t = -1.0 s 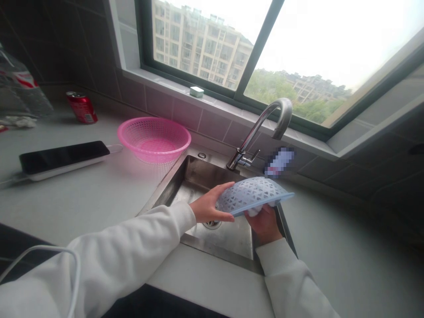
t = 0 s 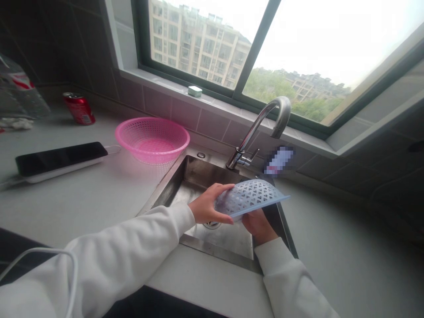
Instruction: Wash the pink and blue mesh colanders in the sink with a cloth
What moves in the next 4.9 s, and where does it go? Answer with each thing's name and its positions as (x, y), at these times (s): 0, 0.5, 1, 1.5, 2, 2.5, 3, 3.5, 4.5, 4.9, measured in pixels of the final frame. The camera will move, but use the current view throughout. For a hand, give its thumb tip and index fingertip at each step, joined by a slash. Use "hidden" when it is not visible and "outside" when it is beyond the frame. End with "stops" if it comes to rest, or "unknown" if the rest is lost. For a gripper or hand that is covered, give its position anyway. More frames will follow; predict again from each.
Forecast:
blue mesh colander: (252, 196) (253, 195) (253, 197) (253, 194) (251, 197) (251, 194) (252, 195) (253, 194) (253, 194) (244, 199)
white cloth: (237, 214) (252, 212) (239, 213) (240, 211) (237, 215) (249, 210) (255, 210) (257, 208) (264, 203) (250, 205)
left hand: (235, 225)/(235, 185) (233, 229)/(235, 184) (232, 226)/(236, 184) (231, 224)/(234, 184) (230, 224)/(236, 184) (233, 223)/(233, 179) (233, 223)/(237, 183) (234, 225)/(233, 181) (233, 226)/(234, 183) (232, 212)/(227, 177)
right hand: (243, 197)/(240, 189) (255, 197)/(250, 188) (243, 202)/(242, 191) (246, 200)/(244, 189) (244, 202)/(242, 192) (251, 199)/(248, 189) (256, 198)/(254, 190) (257, 196)/(253, 189) (258, 195)/(254, 188) (247, 195)/(250, 187)

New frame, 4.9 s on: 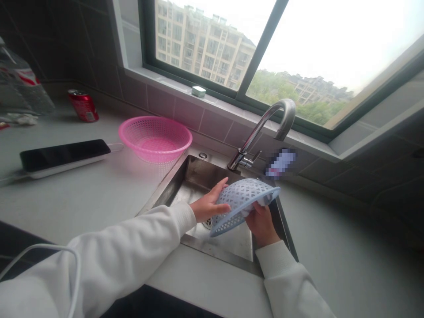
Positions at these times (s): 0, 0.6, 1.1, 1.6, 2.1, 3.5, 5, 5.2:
blue mesh colander: (245, 201) (253, 196) (253, 197) (250, 198) (253, 198) stops
white cloth: (252, 207) (253, 211) (249, 210) (254, 205) (239, 212) (241, 214) (250, 213) (241, 215)
left hand: (234, 213)/(228, 178) (235, 226)/(235, 183) (235, 226)/(235, 183) (235, 222)/(233, 182) (236, 227)/(237, 184) (234, 225)/(236, 183) (234, 225)/(234, 181) (234, 225)/(235, 184)

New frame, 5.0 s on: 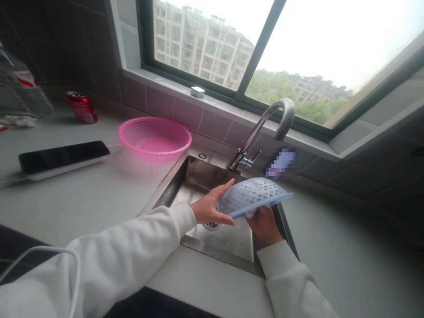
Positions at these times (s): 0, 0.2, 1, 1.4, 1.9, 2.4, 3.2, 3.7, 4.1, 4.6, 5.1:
white cloth: (250, 213) (242, 215) (252, 214) (257, 211) (251, 214) (240, 213) (256, 213) (248, 214) (253, 214) (262, 211) (245, 217)
left hand: (234, 226)/(233, 181) (234, 225)/(235, 184) (234, 226)/(237, 185) (235, 228)/(236, 183) (234, 228)/(238, 186) (235, 229)/(238, 184) (233, 228)/(238, 187) (234, 224)/(237, 186) (233, 226)/(239, 189) (233, 229)/(234, 181) (231, 226)/(239, 187)

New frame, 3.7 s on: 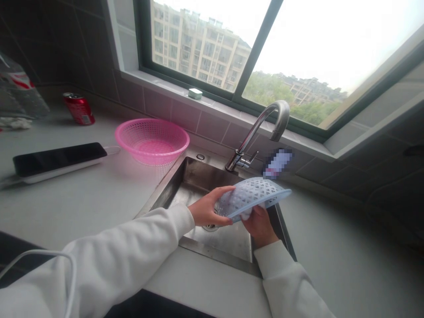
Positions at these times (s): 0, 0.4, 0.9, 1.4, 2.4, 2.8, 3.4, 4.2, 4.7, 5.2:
white cloth: (246, 214) (251, 214) (260, 211) (243, 217) (237, 216) (240, 216) (253, 212) (245, 216) (245, 213) (241, 214)
left hand: (231, 224)/(234, 186) (231, 226)/(237, 189) (231, 229)/(231, 182) (229, 226)/(237, 187) (229, 226)/(236, 186) (230, 228)/(237, 186) (231, 232)/(234, 182) (231, 235)/(238, 187) (231, 229)/(234, 185) (231, 231)/(235, 184)
right hand: (251, 199)/(248, 191) (255, 199)/(252, 190) (260, 196)/(255, 190) (250, 200)/(248, 193) (244, 203)/(246, 195) (247, 201)/(247, 193) (255, 198)/(251, 191) (249, 201)/(246, 194) (251, 200)/(249, 192) (248, 201)/(245, 192)

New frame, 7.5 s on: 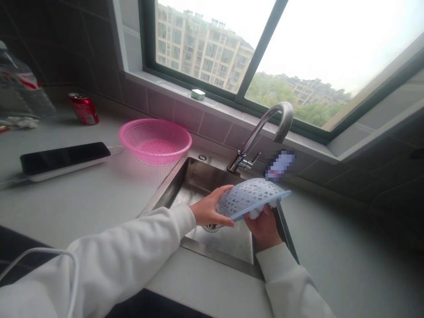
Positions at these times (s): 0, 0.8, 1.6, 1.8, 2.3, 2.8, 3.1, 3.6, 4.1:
white cloth: (257, 211) (245, 218) (255, 214) (243, 217) (240, 215) (245, 217) (255, 213) (257, 213) (249, 216)
right hand: (258, 198)/(254, 192) (251, 201)/(247, 196) (258, 198)/(252, 193) (250, 201)/(248, 193) (249, 201)/(249, 192) (250, 200)/(244, 192) (258, 198)/(254, 191) (260, 196)/(255, 191) (255, 199)/(252, 194)

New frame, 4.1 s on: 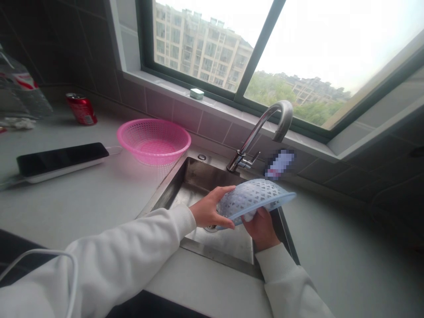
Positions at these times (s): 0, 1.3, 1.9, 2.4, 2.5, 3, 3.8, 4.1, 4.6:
blue mesh colander: (254, 199) (254, 197) (250, 198) (252, 198) (250, 198) (252, 200) (251, 201) (251, 203) (245, 197)
white cloth: (249, 216) (242, 216) (251, 211) (239, 215) (249, 209) (252, 210) (239, 213) (250, 211) (256, 206)
left hand: (235, 231)/(236, 187) (232, 235)/(235, 185) (234, 230)/(237, 186) (234, 234)/(236, 186) (234, 231)/(235, 185) (235, 226)/(237, 187) (228, 226)/(238, 187) (228, 227)/(238, 188) (232, 226)/(234, 184)
right hand: (254, 199)/(252, 193) (247, 201)/(249, 195) (254, 199)/(251, 193) (246, 201)/(246, 195) (251, 200)/(250, 193) (253, 198)/(249, 190) (247, 201)/(246, 194) (251, 200)/(249, 194) (252, 198)/(253, 188)

